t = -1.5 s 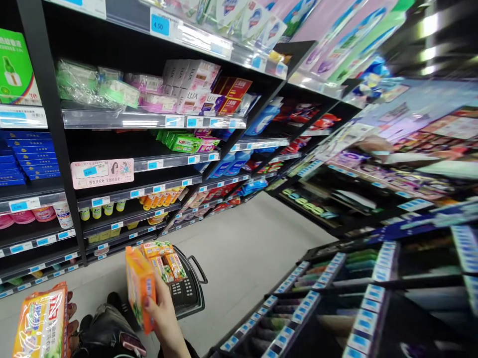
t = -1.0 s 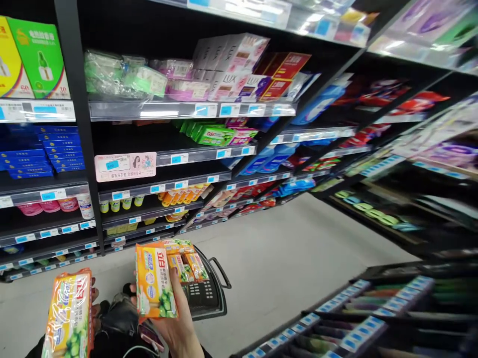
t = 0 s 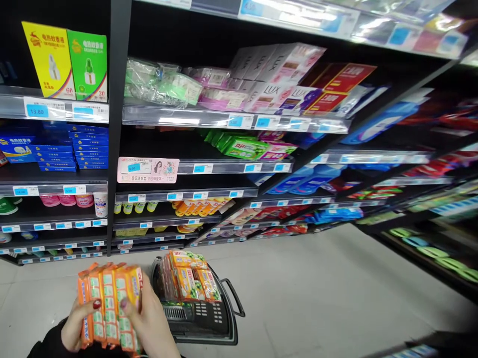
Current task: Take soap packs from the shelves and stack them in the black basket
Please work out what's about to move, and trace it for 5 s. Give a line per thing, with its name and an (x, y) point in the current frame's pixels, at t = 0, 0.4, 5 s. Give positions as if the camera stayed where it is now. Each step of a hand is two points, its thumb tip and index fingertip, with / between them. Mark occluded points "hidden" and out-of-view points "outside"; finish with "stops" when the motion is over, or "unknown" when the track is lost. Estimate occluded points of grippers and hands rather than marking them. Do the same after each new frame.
orange soap pack: (85, 308) (97, 309) hidden
orange soap pack: (97, 305) (112, 311) hidden
orange soap pack: (111, 305) (135, 312) hidden
orange soap pack: (128, 308) (151, 315) hidden
orange soap pack: (208, 284) (208, 284) (243, 297)
left hand: (103, 299)/(105, 277) (118, 304)/(115, 274) unknown
right hand: (120, 296)/(129, 267) (139, 307)/(138, 282) (245, 299)/(237, 297)

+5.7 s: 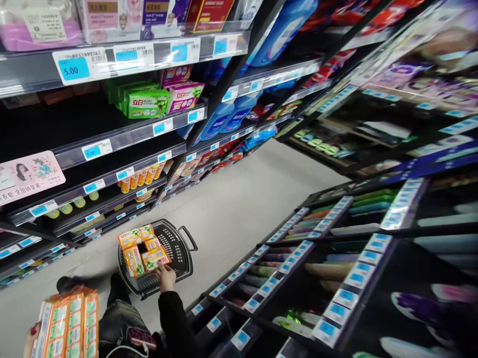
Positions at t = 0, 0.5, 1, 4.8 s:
orange soap pack: hidden hidden (70, 333) (56, 332)
orange soap pack: hidden hidden (89, 325) (74, 325)
orange soap pack: hidden hidden (90, 326) (147, 236)
orange soap pack: (155, 259) (155, 261) (138, 272) (138, 272)
right hand: (160, 260)/(158, 262) (167, 259)/(170, 261) (72, 335)/(88, 303) (135, 239)/(136, 232)

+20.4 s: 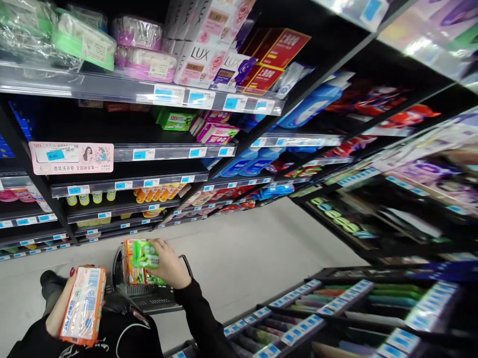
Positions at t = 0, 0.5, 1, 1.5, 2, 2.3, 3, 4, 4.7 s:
orange soap pack: (83, 303) (84, 301) (84, 301) (81, 300) (82, 301) (82, 300) (84, 300) (101, 285) (170, 262)
green soap pack: (144, 255) (140, 272) (140, 273) (143, 274) (143, 274) (143, 274) (140, 274) (153, 277) (153, 277)
left hand: (86, 270)/(99, 280) (83, 268)/(95, 284) (84, 269)/(96, 285) (81, 272)/(93, 285) (81, 272)/(92, 284) (81, 270)/(93, 283) (80, 266)/(98, 283) (91, 268)/(90, 262) (86, 267)/(90, 265)
right hand: (148, 269)/(147, 242) (140, 282)/(140, 263) (141, 280)/(139, 262) (166, 259)/(172, 254) (157, 254)/(166, 256) (156, 256)/(165, 256) (141, 283)/(139, 266) (94, 316)/(102, 265) (180, 258)/(155, 240)

